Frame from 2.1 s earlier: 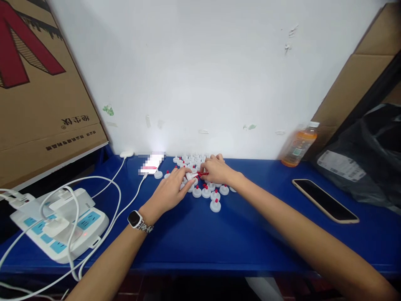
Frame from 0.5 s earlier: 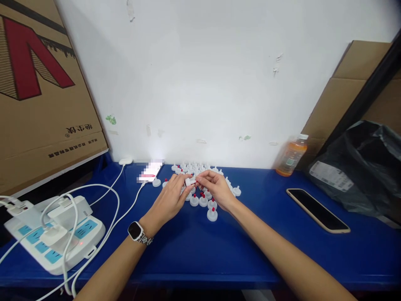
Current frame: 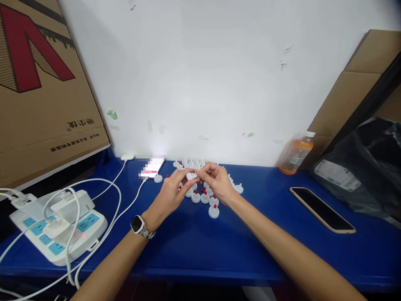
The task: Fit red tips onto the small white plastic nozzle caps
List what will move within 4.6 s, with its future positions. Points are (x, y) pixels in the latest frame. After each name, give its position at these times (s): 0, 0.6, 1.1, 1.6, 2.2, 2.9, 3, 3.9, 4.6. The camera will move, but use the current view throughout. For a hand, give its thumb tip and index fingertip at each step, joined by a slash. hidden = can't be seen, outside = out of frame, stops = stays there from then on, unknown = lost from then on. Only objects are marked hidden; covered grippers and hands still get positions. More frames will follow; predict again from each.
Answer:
white plastic nozzle cap: (192, 176) (189, 200) stops
white plastic nozzle cap: (158, 178) (157, 179) (156, 180) (177, 175) (189, 176) (185, 175) (185, 174) (187, 178) (193, 185)
small red tip: (197, 173) (190, 194) stops
left hand: (194, 181)/(195, 171) (170, 181)/(165, 194) (161, 195)/(154, 207) (183, 180)/(178, 170) (195, 181)/(193, 173) (191, 177)/(189, 173) (191, 178)/(189, 173) (193, 181)/(191, 175) (199, 190)/(197, 184)
right hand: (196, 171)/(202, 176) (189, 197)/(190, 198) (156, 178)/(158, 175) (178, 169)/(183, 175) (198, 182)/(200, 182) (198, 181)/(200, 180) (199, 182)/(200, 180) (198, 183)/(201, 184) (199, 178)/(204, 182)

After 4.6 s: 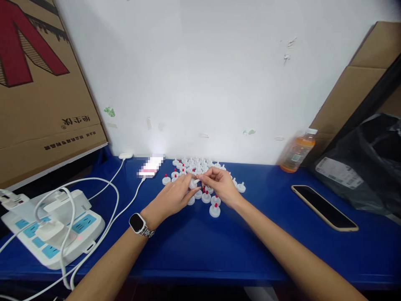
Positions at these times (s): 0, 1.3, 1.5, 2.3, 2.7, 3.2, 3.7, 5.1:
white plastic nozzle cap: hidden hidden hidden (175, 161) (172, 163) (172, 155) (187, 177) (197, 173)
left hand: (199, 188)/(197, 182) (204, 187)/(198, 183) (205, 188)/(198, 185) (172, 170)/(168, 168) (171, 174)/(166, 178) (174, 170)/(168, 162) (192, 181)/(191, 174) (200, 183)/(196, 163)
right hand: (199, 176)/(205, 180) (203, 172)/(201, 176) (202, 174)/(208, 178) (179, 156)/(180, 155) (171, 162)/(173, 162) (175, 153)/(175, 155) (201, 178)/(202, 178) (205, 170)/(210, 174)

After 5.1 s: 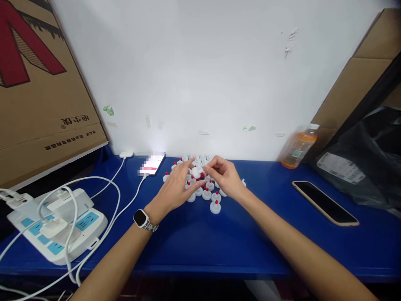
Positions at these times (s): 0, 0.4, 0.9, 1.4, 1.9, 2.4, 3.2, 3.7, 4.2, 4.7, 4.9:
white plastic nozzle cap: (197, 171) (206, 175) (193, 185) (189, 182) hidden hidden hidden hidden hidden hidden hidden
left hand: (200, 181)/(196, 161) (196, 177)/(194, 179) (182, 177)/(183, 182) (188, 177)/(189, 176) (203, 192)/(204, 187) (197, 189)/(196, 191) (200, 178)/(197, 179) (203, 181)/(202, 175) (200, 182)/(197, 181) (205, 184)/(204, 180) (206, 185)/(205, 179)
right hand: (204, 168)/(210, 172) (210, 171)/(210, 173) (194, 179)/(192, 179) (191, 179)/(190, 180) (210, 191)/(210, 188) (206, 193)/(208, 187) (211, 175)/(213, 174) (204, 173)/(202, 175) (205, 187)/(207, 188) (205, 176)/(205, 173) (205, 177)/(211, 177)

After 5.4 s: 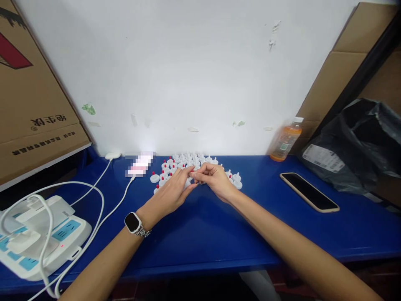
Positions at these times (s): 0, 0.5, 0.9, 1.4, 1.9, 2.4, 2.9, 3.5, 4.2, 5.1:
white plastic nozzle cap: (190, 179) (200, 184) (191, 185) (202, 186) (202, 185) (202, 185) (202, 185) (202, 185) hidden hidden
white plastic nozzle cap: hidden hidden hidden hidden (194, 165) (180, 176) (184, 177) (189, 178) (197, 194) (196, 194)
small red tip: hidden hidden hidden hidden hidden (193, 184) (191, 172) (190, 172) (198, 189) (196, 189)
left hand: (196, 186)/(196, 169) (192, 181)/(190, 168) (199, 191)/(193, 187) (190, 178)/(187, 180) (187, 177)/(186, 172) (186, 178)/(186, 174) (190, 181)/(191, 175) (195, 184)/(193, 162) (178, 169)/(183, 166) (183, 174)/(185, 173)
right hand: (192, 175)/(198, 177) (199, 181)/(203, 183) (193, 180)/(200, 183) (201, 181)/(201, 180) (195, 162)/(195, 164) (195, 184)/(195, 183) (193, 171)/(194, 174) (189, 171)/(198, 174) (191, 179)/(194, 180) (191, 177)/(192, 179)

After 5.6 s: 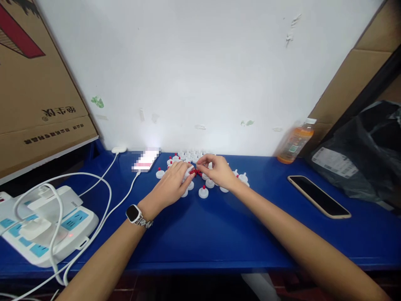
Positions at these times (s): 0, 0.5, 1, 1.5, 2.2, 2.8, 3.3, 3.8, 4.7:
white plastic nozzle cap: hidden hidden hidden hidden (186, 158) (186, 167) (188, 168) (193, 170) (197, 180)
left hand: (195, 175)/(195, 172) (199, 178)/(199, 164) (201, 176)/(198, 154) (188, 169)/(186, 156) (181, 167)/(182, 158) (188, 171)/(190, 170) (189, 171)/(188, 172) (196, 176)/(197, 174) (187, 169)/(188, 168)
right hand: (199, 168)/(197, 167) (195, 168)/(202, 170) (196, 165)/(203, 166) (199, 160)/(197, 160) (188, 156)/(188, 157) (197, 173)/(199, 174) (196, 173)/(197, 175) (197, 163)/(199, 167) (199, 175)/(199, 177)

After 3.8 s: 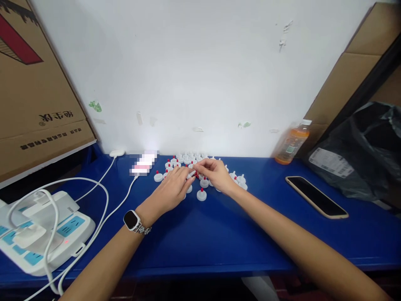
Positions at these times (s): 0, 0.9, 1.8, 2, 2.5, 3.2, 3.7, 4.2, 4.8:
white plastic nozzle cap: (191, 173) (195, 183) hidden hidden hidden hidden hidden hidden hidden
white plastic nozzle cap: hidden hidden (186, 160) (185, 160) (185, 170) (183, 172) (188, 174) (188, 173) (193, 182)
left hand: (194, 179)/(195, 176) (185, 172)/(185, 171) (180, 174)/(181, 178) (180, 172)/(181, 170) (186, 174)/(185, 172) (187, 175)/(185, 174) (193, 178)/(191, 176) (195, 178)/(193, 159) (178, 167)/(182, 163)
right hand: (195, 165)/(197, 169) (197, 177)/(197, 179) (188, 158)/(189, 157) (187, 156)/(188, 158) (192, 169)/(192, 173) (192, 178)/(194, 179) (190, 166)/(195, 168) (190, 167)/(197, 171) (189, 170)/(190, 171)

